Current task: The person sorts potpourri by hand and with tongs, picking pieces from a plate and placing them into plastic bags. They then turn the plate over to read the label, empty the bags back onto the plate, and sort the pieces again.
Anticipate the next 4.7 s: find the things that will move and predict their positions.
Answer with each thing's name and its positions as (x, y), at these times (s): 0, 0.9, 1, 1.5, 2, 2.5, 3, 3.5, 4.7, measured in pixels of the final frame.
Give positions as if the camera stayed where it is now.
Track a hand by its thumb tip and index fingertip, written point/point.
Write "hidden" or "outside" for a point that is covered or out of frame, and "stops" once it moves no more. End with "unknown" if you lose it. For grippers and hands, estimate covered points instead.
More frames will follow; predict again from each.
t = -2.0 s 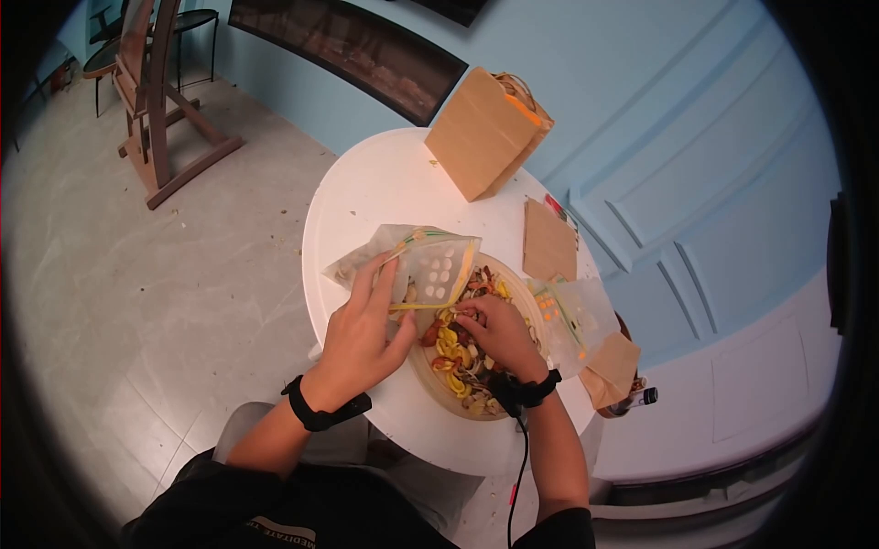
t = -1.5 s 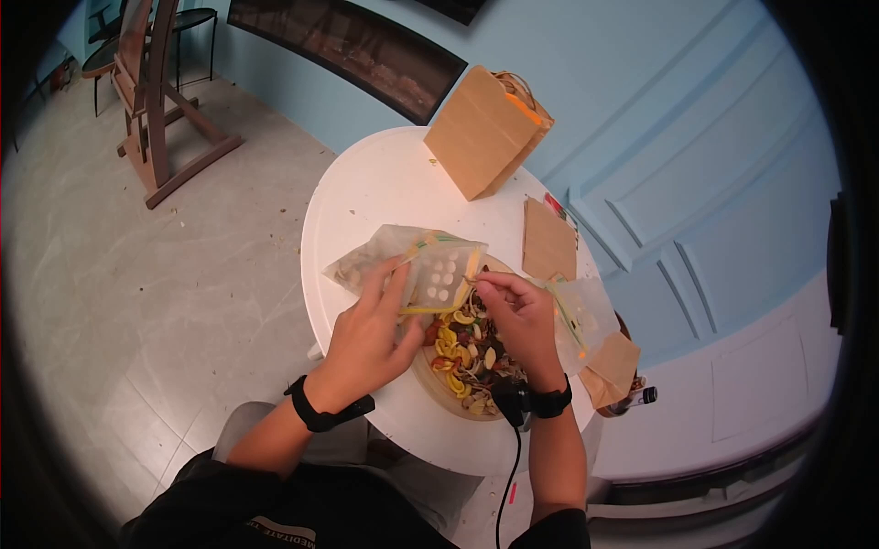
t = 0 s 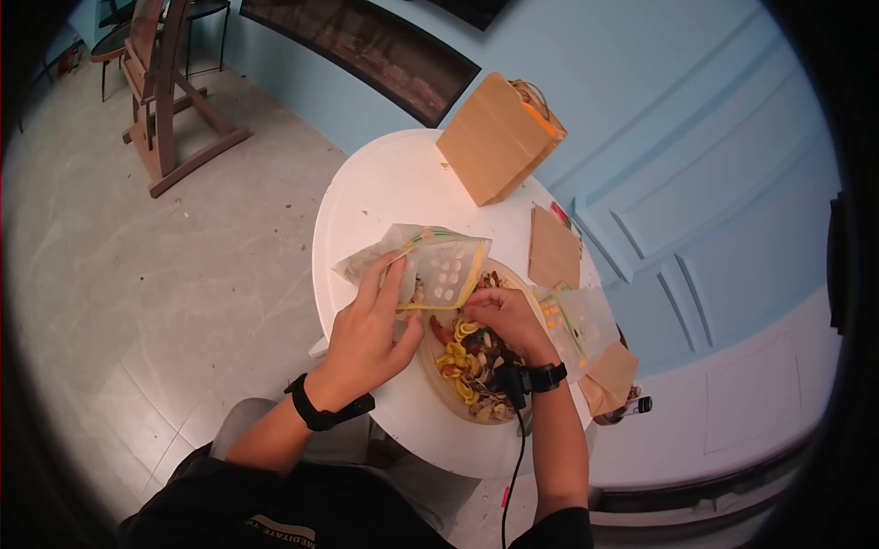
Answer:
translucent zip bag with dots and pale potpourri: (416, 265) (418, 269) (418, 269) (421, 270) (430, 272) (428, 273) (429, 271) (428, 270) (447, 288)
left hand: (415, 317)/(401, 261) (415, 324)/(403, 265) (415, 324)/(404, 265) (419, 327)/(408, 267) (439, 329)/(431, 268) (428, 329)/(420, 268) (434, 327)/(426, 268) (432, 325)/(424, 264) (436, 339)/(433, 279)
right hand: (467, 312)/(465, 305) (456, 324)/(457, 319) (459, 318)/(459, 315) (493, 304)/(482, 299) (510, 282)/(503, 273) (470, 324)/(477, 326) (507, 322)/(507, 313) (506, 296)/(512, 282) (522, 356)/(530, 338)

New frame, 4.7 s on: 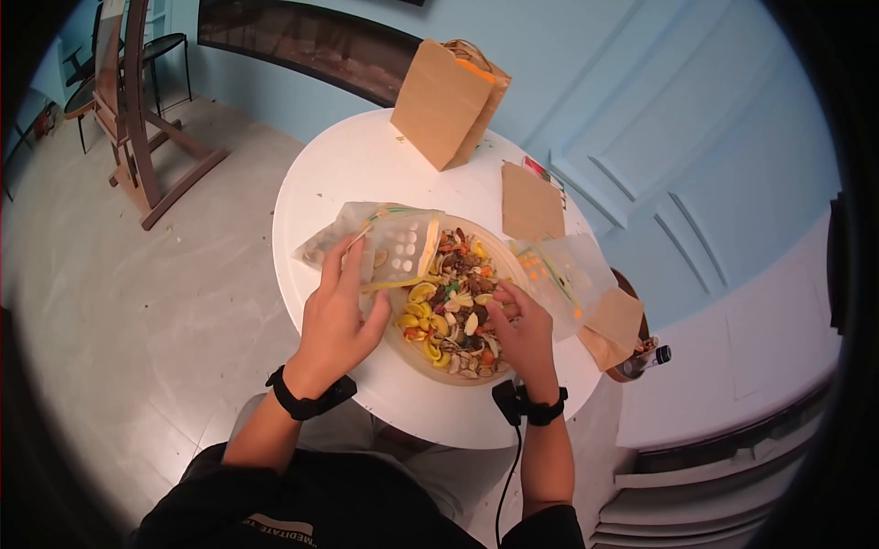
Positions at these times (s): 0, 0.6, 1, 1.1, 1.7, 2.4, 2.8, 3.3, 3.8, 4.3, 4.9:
translucent zip bag with dots and pale potpourri: (376, 242) (379, 248) (376, 247) (376, 246) (380, 240) (386, 243) (389, 255) stops
left hand: (376, 296)/(360, 235) (372, 302)/(356, 243) (370, 303)/(357, 245) (374, 305)/(362, 246) (377, 286)/(374, 232) (384, 294)/(383, 283) (394, 318)/(394, 305) (394, 319)/(392, 307) (391, 321)/(391, 310) (391, 318)/(391, 307) (399, 320)/(398, 308)
right hand: (487, 308)/(495, 288) (455, 359)/(463, 339) (477, 326)/(479, 310) (469, 309)/(472, 291) (467, 366)/(472, 353) (487, 323)/(476, 316) (492, 320)/(482, 310) (486, 322)/(484, 312) (436, 277)/(433, 262) (478, 363)/(482, 356) (472, 368)/(478, 364)

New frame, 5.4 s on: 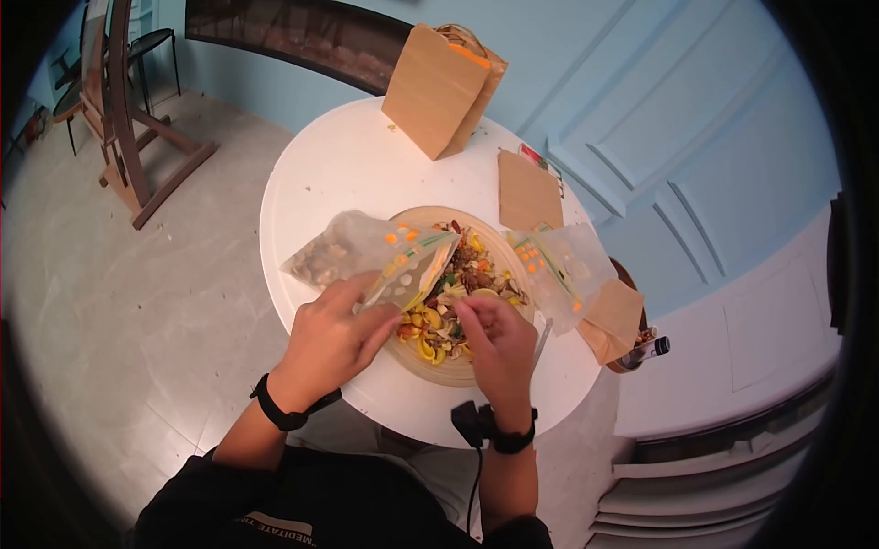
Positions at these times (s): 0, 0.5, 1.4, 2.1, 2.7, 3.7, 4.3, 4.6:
translucent zip bag with dots and pale potpourri: (372, 254) (368, 250) (371, 247) (363, 246) (365, 246) (357, 243) stops
left hand: (392, 323)/(393, 310) (380, 315)/(380, 302) (387, 314)/(388, 301) (375, 309)/(376, 297) (376, 306)/(378, 295) (366, 306)/(367, 294) (374, 314)/(375, 301) (366, 311)/(366, 298)
right hand: (460, 312)/(462, 302) (526, 348)/(534, 335) (507, 344)/(513, 334) (492, 310)/(503, 292) (485, 363)/(497, 342) (509, 348)/(513, 340) (441, 295)/(450, 275) (523, 313)/(526, 300)

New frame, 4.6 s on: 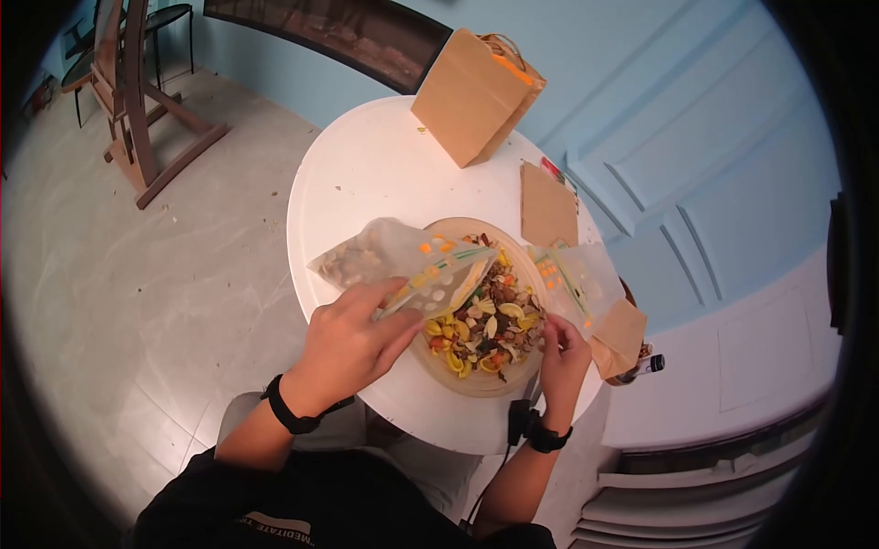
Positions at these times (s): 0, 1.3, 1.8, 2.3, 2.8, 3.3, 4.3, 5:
left hand: (413, 328)/(415, 316) (429, 337)/(432, 324) (424, 330)/(427, 318) (428, 334)/(428, 321) stops
right hand: (546, 330)/(549, 318) (508, 322)/(509, 301) (535, 302)/(539, 286) (522, 314)/(526, 297) (524, 308)/(519, 292) (466, 308)/(469, 279) (503, 329)/(511, 312) (505, 330)/(510, 311)

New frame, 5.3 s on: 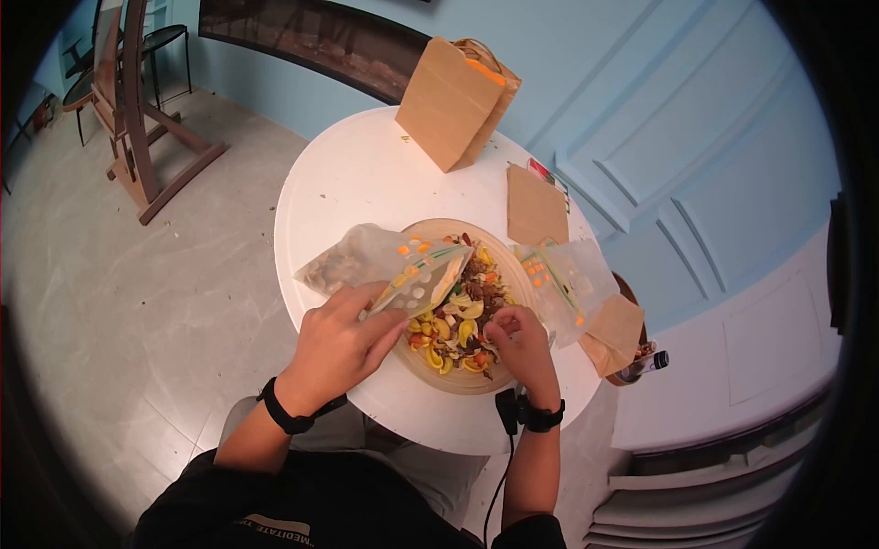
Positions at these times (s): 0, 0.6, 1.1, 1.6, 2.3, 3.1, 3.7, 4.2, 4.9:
right hand: (492, 326)/(499, 316) (499, 325)/(505, 307) (506, 319)/(509, 314) (461, 299)/(464, 283) (487, 345)/(495, 326) (486, 311)/(493, 292) (502, 366)/(504, 350) (504, 343)/(511, 340) (460, 329)/(463, 321)

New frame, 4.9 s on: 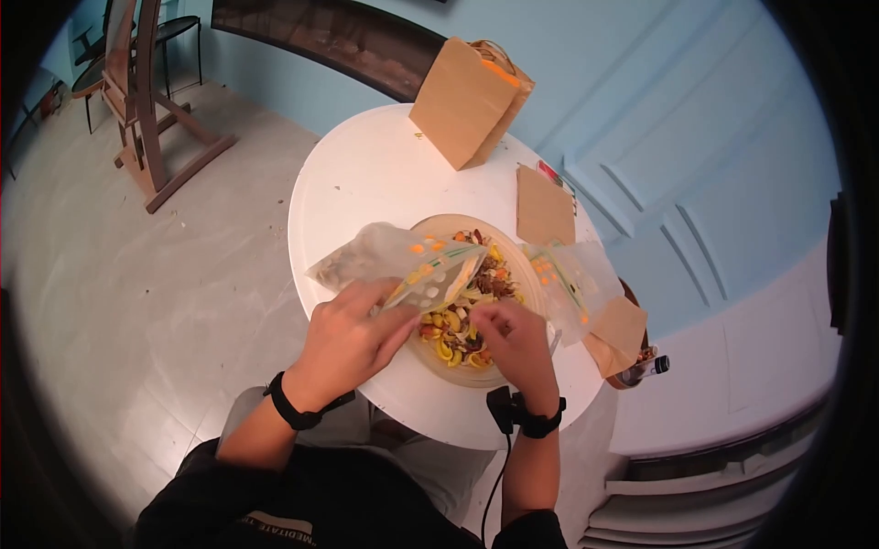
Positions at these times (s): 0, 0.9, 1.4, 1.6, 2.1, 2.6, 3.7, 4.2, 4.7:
right hand: (473, 321)/(476, 313) (475, 322)/(477, 324) (478, 288)/(473, 287) (472, 289)/(474, 286) (451, 337)/(454, 330) (460, 328)/(461, 326) (452, 327)/(456, 315) (490, 313)/(484, 301) (487, 301)/(479, 285)

